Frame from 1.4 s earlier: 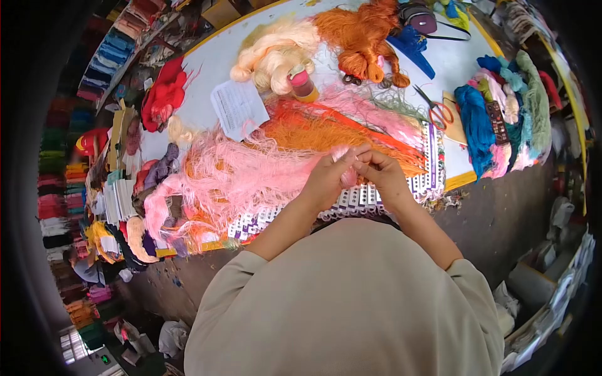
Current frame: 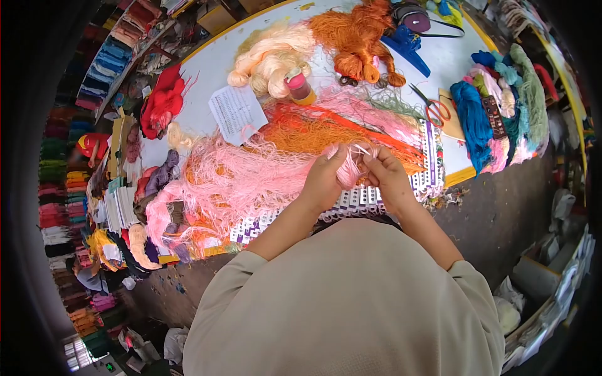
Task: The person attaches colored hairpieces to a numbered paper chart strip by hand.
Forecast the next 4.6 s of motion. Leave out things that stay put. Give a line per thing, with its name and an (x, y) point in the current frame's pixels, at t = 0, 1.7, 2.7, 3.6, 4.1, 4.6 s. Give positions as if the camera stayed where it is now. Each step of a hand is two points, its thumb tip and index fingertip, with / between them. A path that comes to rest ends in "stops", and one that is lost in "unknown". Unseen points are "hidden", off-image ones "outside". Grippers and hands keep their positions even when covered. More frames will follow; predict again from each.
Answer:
pink thread bundle: (275, 172) (272, 172) (301, 171) (302, 171) stops
left hand: (341, 144)/(362, 147) (322, 175)/(326, 174) (374, 186)/(373, 189) (374, 182)/(373, 189) stops
right hand: (368, 156)/(360, 152) (438, 172)/(437, 170) (381, 182)/(381, 181) stops

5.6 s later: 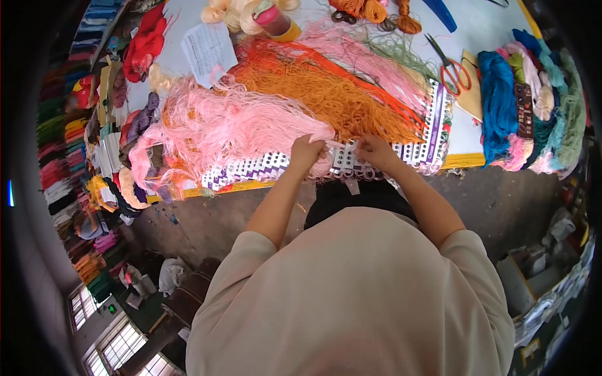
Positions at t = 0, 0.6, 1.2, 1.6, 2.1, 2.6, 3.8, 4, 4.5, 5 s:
pink thread bundle: (262, 125) (262, 125) (267, 124) (273, 125) (246, 130) (190, 144) (330, 223) (319, 228) (251, 213) (220, 174)
white perforated paper chart strip: (348, 158) (348, 158) (354, 162) (360, 163) (360, 160) (353, 162) hidden hidden hidden hidden
left hand: (325, 144)/(327, 145) (326, 137)/(327, 143) (344, 143)/(352, 143) (351, 157)/(352, 155) (244, 117)/(253, 130) (223, 123)/(236, 126) (462, 195)/(474, 178) (454, 198)/(467, 181) (396, 192)/(408, 175) (332, 163)/(350, 158)
right hand: (356, 152)/(359, 150) (356, 154)/(361, 151) (358, 152)/(362, 150) (360, 152)/(361, 147) (360, 144)/(359, 146) (353, 146)/(356, 147) (457, 206)/(455, 197) (459, 202)/(458, 198) (420, 191)/(418, 193) (354, 170)/(353, 169)

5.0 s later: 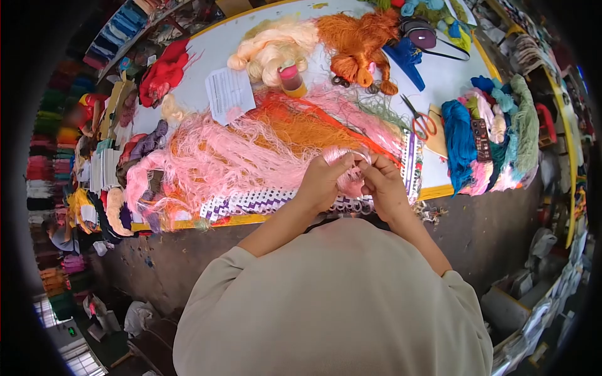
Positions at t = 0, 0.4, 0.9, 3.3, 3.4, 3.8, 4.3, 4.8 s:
pink thread bundle: (265, 164) (261, 158) (286, 147) (251, 150) (268, 157) (283, 157) (284, 159) (289, 156)
left hand: (351, 155)/(360, 155) (338, 147)/(347, 150) (280, 129)/(283, 134) (279, 158)/(287, 157) (323, 170)/(327, 174) (351, 178)/(349, 183) (344, 177)/(343, 179) (356, 179)/(360, 183)
right hand: (363, 165)/(361, 165) (354, 156)/(352, 160) (398, 177)/(398, 179) (477, 205)/(480, 201) (430, 187)/(431, 187) (357, 177)/(357, 176) stops

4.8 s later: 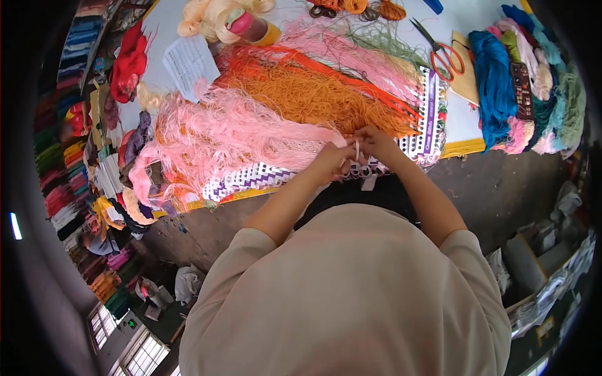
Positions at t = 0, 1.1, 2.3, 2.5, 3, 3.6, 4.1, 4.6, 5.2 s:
pink thread bundle: (263, 137) (220, 165) (229, 165) (229, 162) (257, 127) (230, 142) (270, 130) (272, 129) (263, 130)
left hand: (356, 152)/(362, 154) (291, 138)/(319, 121) (327, 138)/(346, 126) (329, 131)/(346, 122) (211, 115)/(211, 116) (275, 133)/(283, 128) (366, 147)/(362, 153) (364, 146)/(362, 151) (344, 137)/(345, 140)
right hand: (357, 146)/(358, 140) (326, 160)/(323, 149) (343, 145)/(340, 144) (348, 139)/(342, 138) (487, 122)/(482, 123) (456, 139)/(454, 141) (371, 146)/(373, 144) stops

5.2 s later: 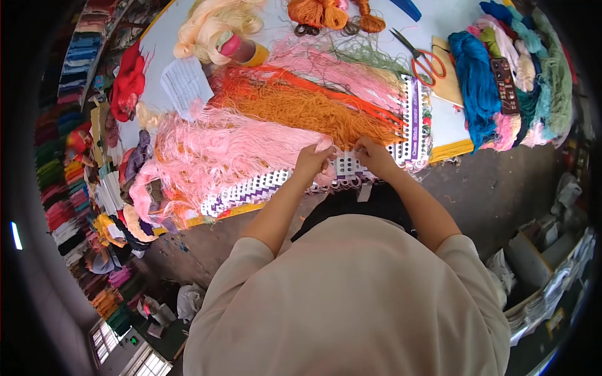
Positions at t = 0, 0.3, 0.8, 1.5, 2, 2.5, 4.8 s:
pink thread bundle: (254, 146) (258, 149) (230, 152) (210, 185) (205, 188) (206, 182) (240, 150)
left hand: (331, 149)/(332, 152) (352, 159)/(358, 160) (217, 141)/(223, 145) (290, 153)/(321, 139) (290, 153)/(315, 144) (289, 149)/(316, 138) (301, 148)/(311, 148)
right hand: (358, 155)/(359, 150) (354, 158)/(358, 151) (352, 162)/(357, 150) (318, 167)/(317, 157) (323, 160)/(323, 162) (313, 159)/(312, 161) (461, 142)/(459, 140)

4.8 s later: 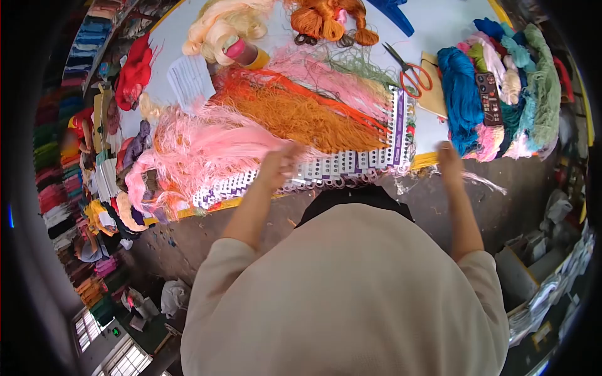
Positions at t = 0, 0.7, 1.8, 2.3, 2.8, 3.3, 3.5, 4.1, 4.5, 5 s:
pink thread bundle: (235, 143) (264, 139) (271, 139) (260, 138) (267, 138) (262, 137) (251, 137) (236, 149) (219, 170) (202, 187)
left hand: (290, 146)/(299, 146) (342, 155)/(334, 157) (348, 155)/(347, 160) (322, 147)/(324, 152) (346, 151)/(350, 151) (329, 150)/(330, 154) (256, 137)/(263, 145) (296, 150)/(310, 150) (275, 164)/(305, 157) (274, 188)/(294, 173)
right hand: (441, 149)/(440, 148) (348, 152)/(349, 151) (351, 151)/(352, 151) (351, 149)/(353, 152) (351, 152)/(353, 151) (351, 150)/(354, 151) (350, 147)/(353, 151) (348, 152)/(350, 155) (299, 181)/(299, 175) (285, 192)/(283, 191)

